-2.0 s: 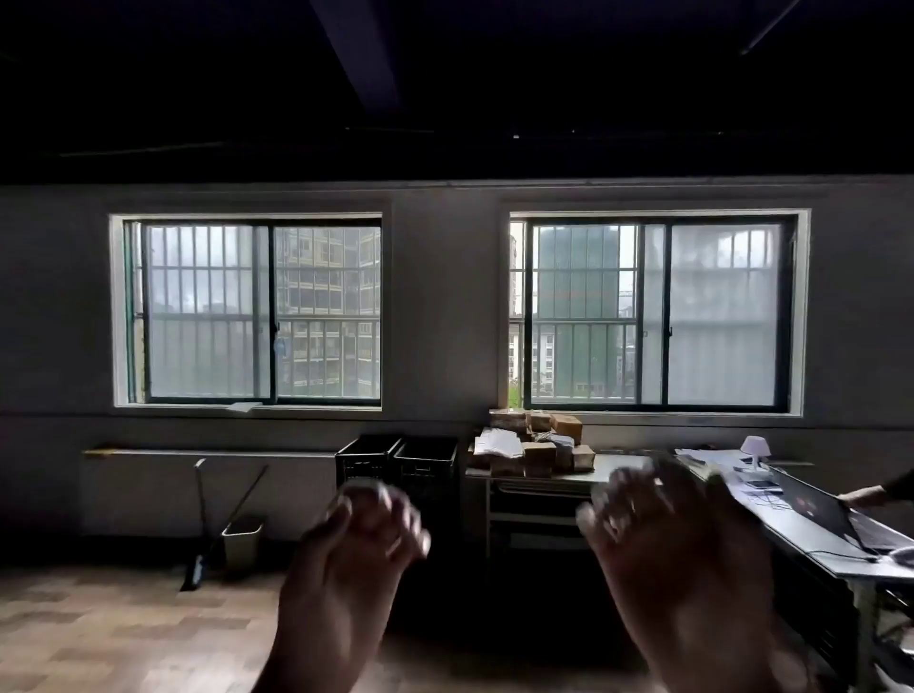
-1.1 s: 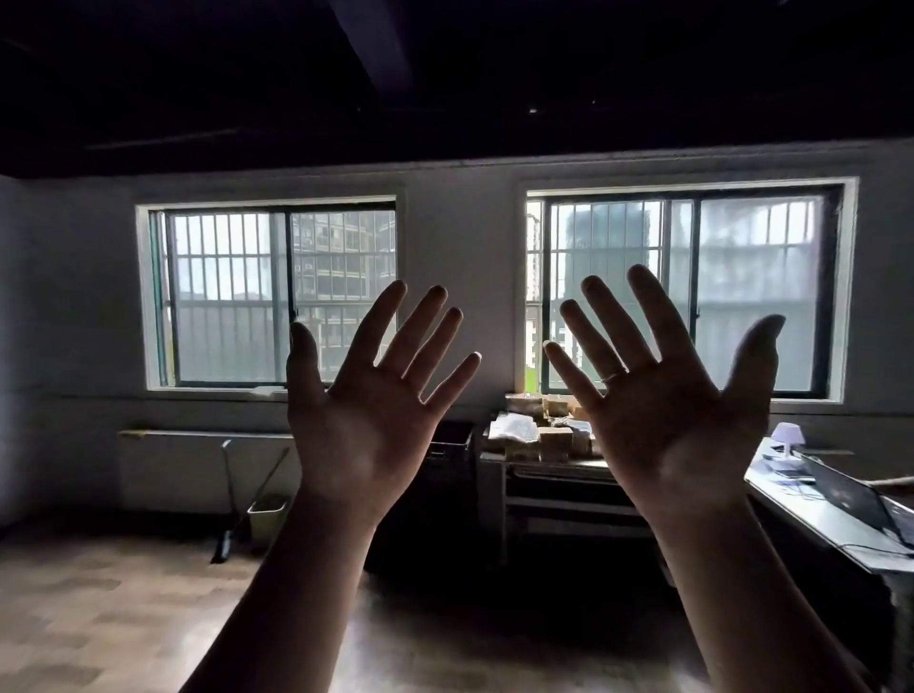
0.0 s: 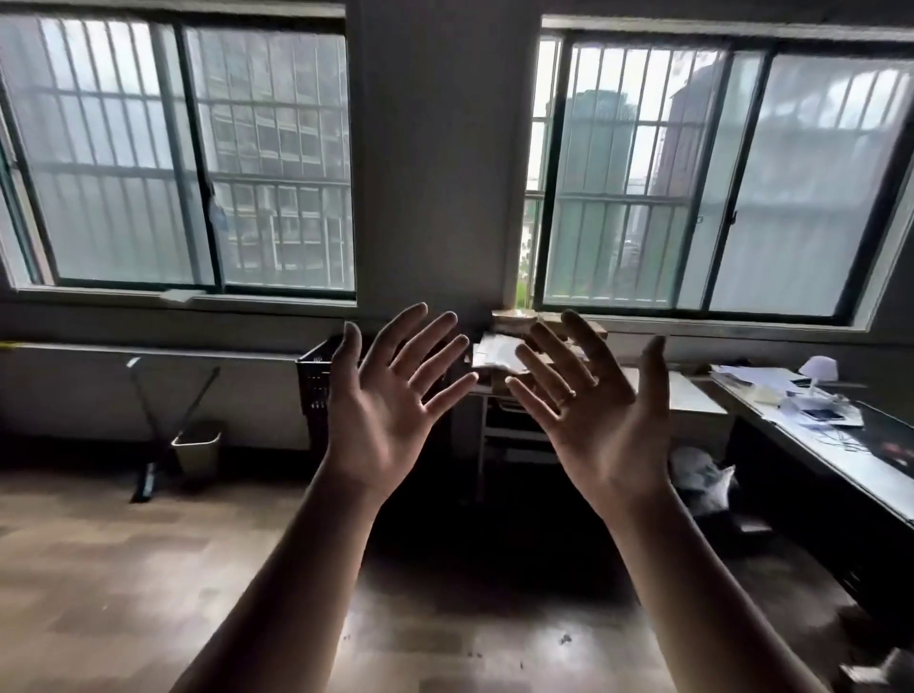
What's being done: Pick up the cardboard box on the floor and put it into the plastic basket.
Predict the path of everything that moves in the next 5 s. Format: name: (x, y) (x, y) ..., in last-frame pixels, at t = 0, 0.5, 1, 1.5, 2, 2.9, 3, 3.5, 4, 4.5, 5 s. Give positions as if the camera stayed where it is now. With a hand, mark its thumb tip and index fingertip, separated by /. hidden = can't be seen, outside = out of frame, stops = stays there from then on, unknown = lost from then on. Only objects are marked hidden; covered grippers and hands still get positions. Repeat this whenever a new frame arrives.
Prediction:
brown cardboard box with shipping label: hidden outside outside outside outside (396, 322) (394, 297) (401, 264) (399, 245) (389, 233) (396, 236)
left hand: (362, 320)/(430, 307) (443, 457)/(458, 466) (437, 647)/(444, 661) outside outside (359, 292)/(381, 310) (354, 265)/(379, 286) (389, 264)/(379, 242) (383, 241)/(379, 229) (362, 232)/(358, 223) (388, 235)/(385, 228)
right hand: (637, 325)/(558, 312) (535, 461)/(508, 466) (488, 634)/(480, 649) outside outside (413, 321)/(424, 309) (410, 305)/(420, 292) (418, 256)/(421, 253) (429, 235)/(433, 227) (410, 233)/(416, 230) (410, 239)/(420, 233)

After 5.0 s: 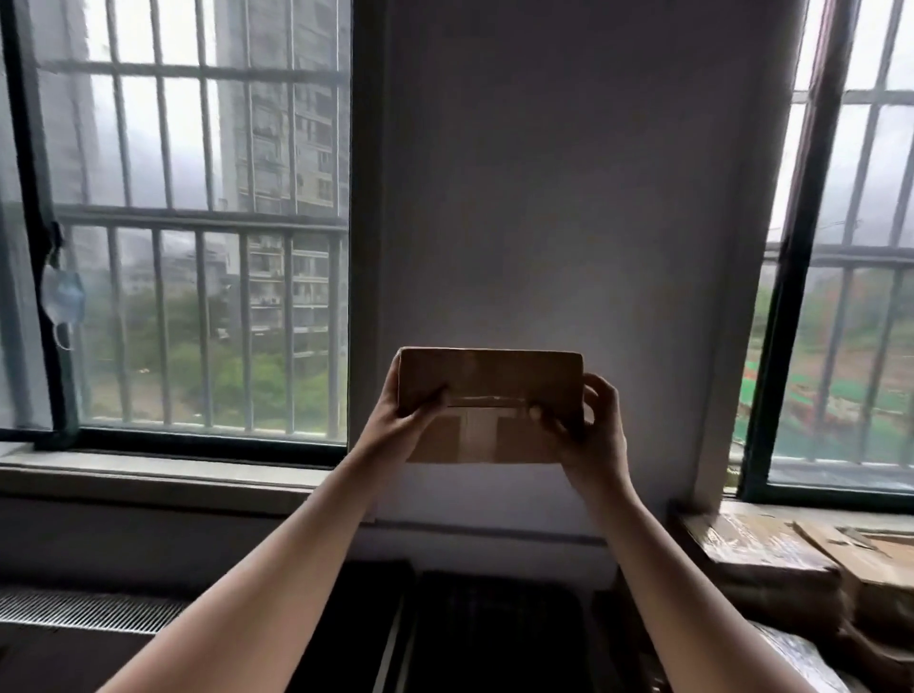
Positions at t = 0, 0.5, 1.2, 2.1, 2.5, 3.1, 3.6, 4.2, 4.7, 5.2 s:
brown cardboard box with shipping label: (490, 404) (480, 362) (437, 330) (464, 353) (457, 342) (471, 341) (478, 362) (475, 391) (468, 386) (435, 455)
left hand: (454, 395)/(435, 359) (419, 345)/(418, 339) (399, 303)/(411, 310) (395, 316)/(432, 345) (397, 353)/(416, 358) (422, 366)/(410, 332) (405, 341)/(414, 348) (408, 341)/(434, 356) (417, 349)/(431, 357) (396, 425)/(410, 448)
right hand: (534, 404)/(568, 380) (538, 352)/(538, 355) (508, 334)/(500, 336) (492, 346)/(516, 323) (484, 377)/(503, 334) (516, 386)/(528, 353) (537, 355)/(533, 360) (554, 338)/(520, 365) (528, 349)/(507, 357) (473, 437)/(476, 445)

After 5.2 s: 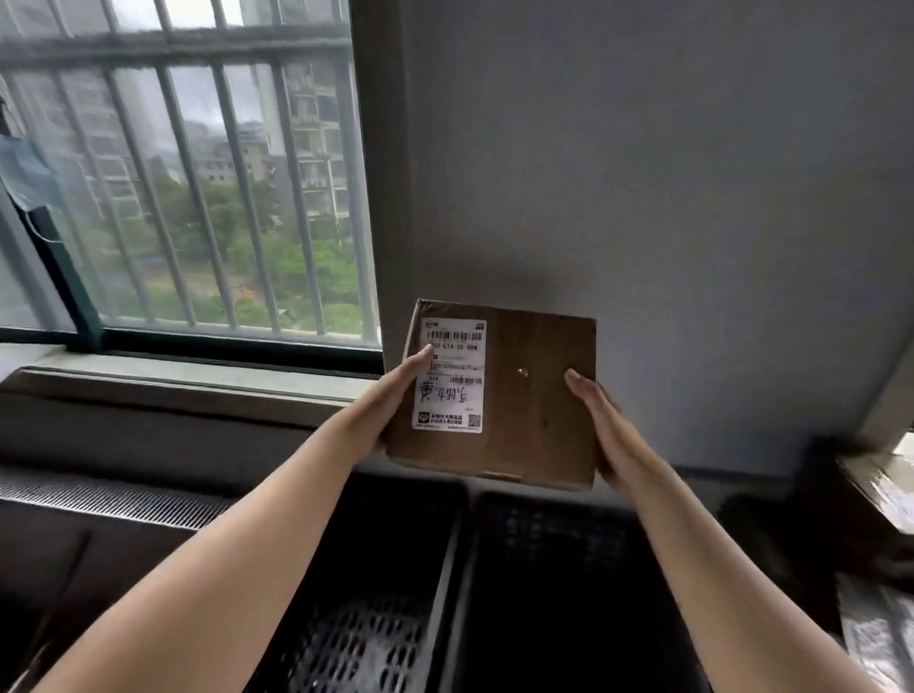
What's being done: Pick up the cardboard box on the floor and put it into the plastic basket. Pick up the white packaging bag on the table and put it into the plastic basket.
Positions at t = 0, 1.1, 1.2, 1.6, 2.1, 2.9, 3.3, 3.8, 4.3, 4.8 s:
brown cardboard box with shipping label: (496, 394) (552, 578) (551, 581) (555, 586) (538, 591) (534, 598) stops
left hand: (434, 347)/(457, 378) (522, 556)/(498, 528) (528, 569)/(514, 534) (540, 590)/(535, 553) (526, 612)/(532, 580) (661, 511)/(669, 526) (780, 543)/(806, 588) outside outside outside
right hand: (558, 370)/(556, 373) (581, 553)/(593, 572) (576, 564)/(591, 566) (590, 591)/(615, 573) (569, 599)/(583, 571) (691, 555)/(688, 552) outside outside outside outside

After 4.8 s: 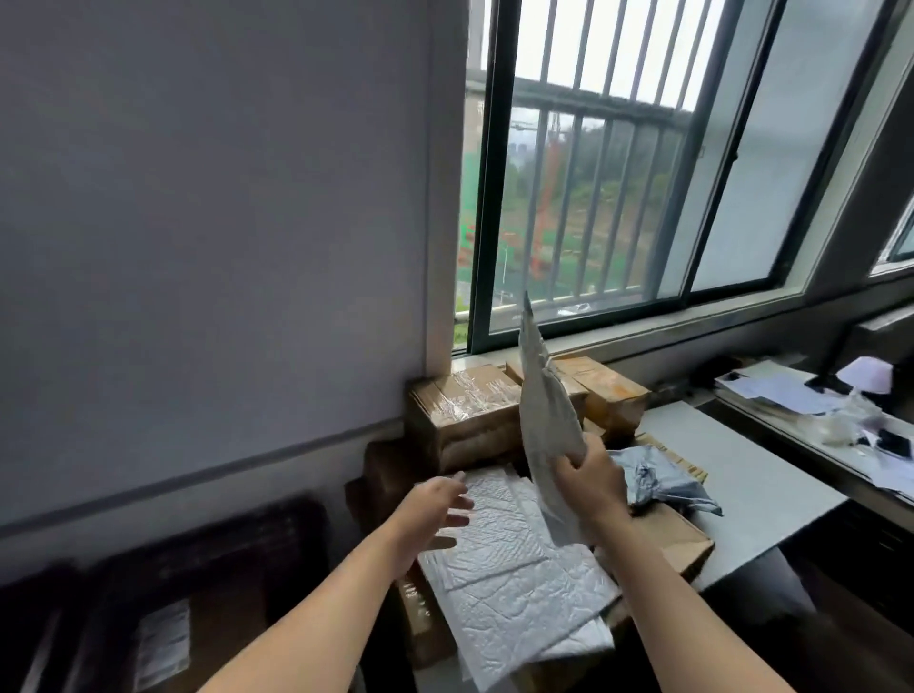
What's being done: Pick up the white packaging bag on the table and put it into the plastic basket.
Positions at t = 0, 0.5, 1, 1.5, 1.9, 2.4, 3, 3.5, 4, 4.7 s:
long white packaging bag: (550, 426) (317, 316) (180, 290) (82, 347) outside outside (145, 516) (266, 651) (293, 654) (299, 692)
left hand: (463, 472)/(471, 491) (274, 368)/(267, 362) (112, 390)/(104, 356) outside outside outside (79, 584)/(81, 560) (224, 668)/(226, 621) (303, 658)/(302, 670) outside
right hand: (552, 455)/(566, 453) (323, 347)/(320, 347) (176, 362)/(174, 350) (154, 364)/(225, 289) outside outside (189, 517)/(196, 508) (296, 628)/(295, 596) (288, 653)/(312, 610) (287, 677)/(309, 650)

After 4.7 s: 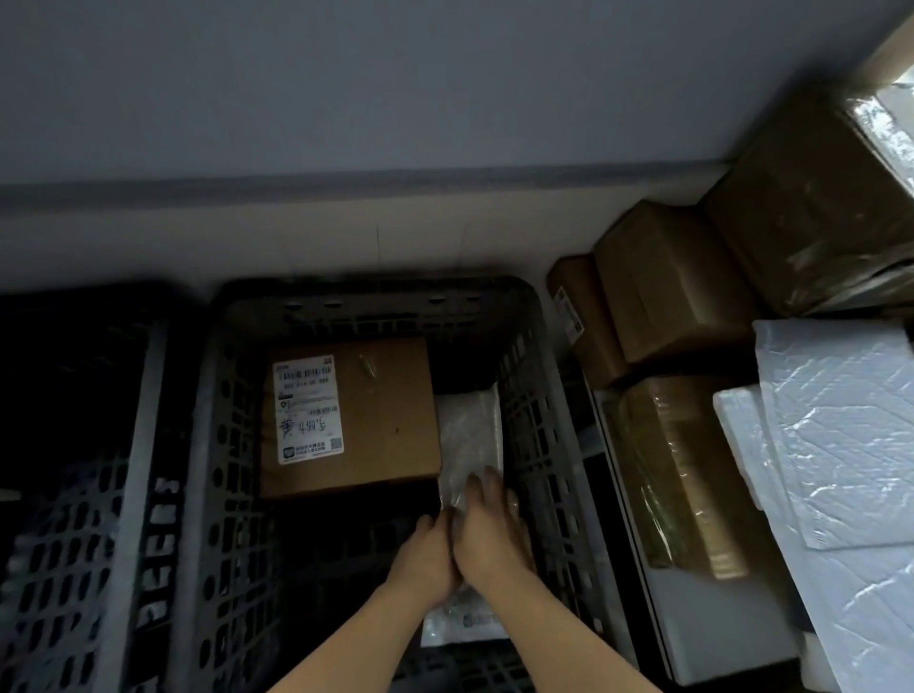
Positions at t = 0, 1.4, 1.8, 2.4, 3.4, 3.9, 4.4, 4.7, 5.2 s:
long white packaging bag: (470, 507) (478, 503) (473, 496) (471, 508) (471, 515) (473, 514) (479, 510) (477, 515) (522, 534)
left hand: (474, 550)/(459, 502) (449, 537)/(466, 487) (458, 540)/(471, 484) (451, 572)/(447, 560) (444, 519)/(444, 510) (445, 515)/(446, 513) (451, 520)/(452, 488) (446, 518)/(446, 494) (565, 400)/(596, 412)
right hand: (461, 496)/(481, 463) (459, 389)/(462, 380) (430, 383)/(432, 372) (491, 575)/(478, 538) (464, 474)/(483, 440) (452, 408)/(472, 402) (464, 435)/(471, 395) (460, 471)/(466, 447) (616, 416)/(576, 406)

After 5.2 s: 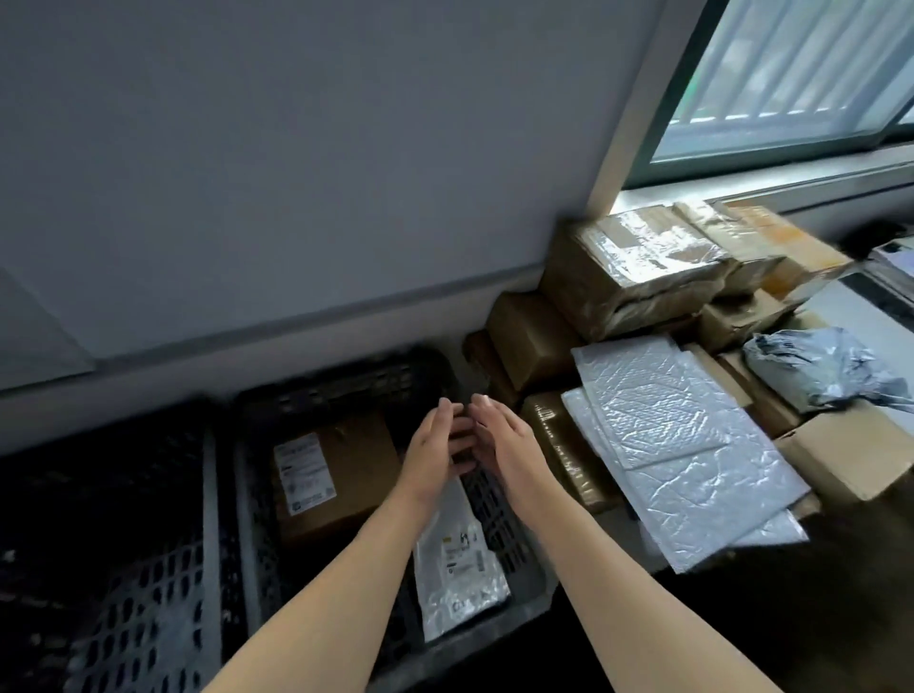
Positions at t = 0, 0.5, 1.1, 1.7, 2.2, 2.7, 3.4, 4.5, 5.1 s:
small square white padded mailer: (650, 400) (650, 400) (630, 401) (632, 229) (440, 145) (266, 223) (345, 443) (142, 625) (167, 594)
left hand: (448, 401)/(472, 409) (609, 381)/(619, 405) (659, 391)/(655, 412) (655, 256)/(647, 257) (374, 199)/(379, 196) (101, 271)/(101, 287) (237, 462)/(200, 415) (33, 670)/(38, 650) (81, 633)/(79, 610)
right hand: (472, 402)/(460, 407) (704, 384)/(686, 389) (705, 410)/(708, 418) (720, 263)/(705, 257) (591, 185)/(585, 211) (350, 296)/(377, 255) (376, 462)/(379, 459) (163, 624)/(166, 603) (188, 590)/(182, 559)

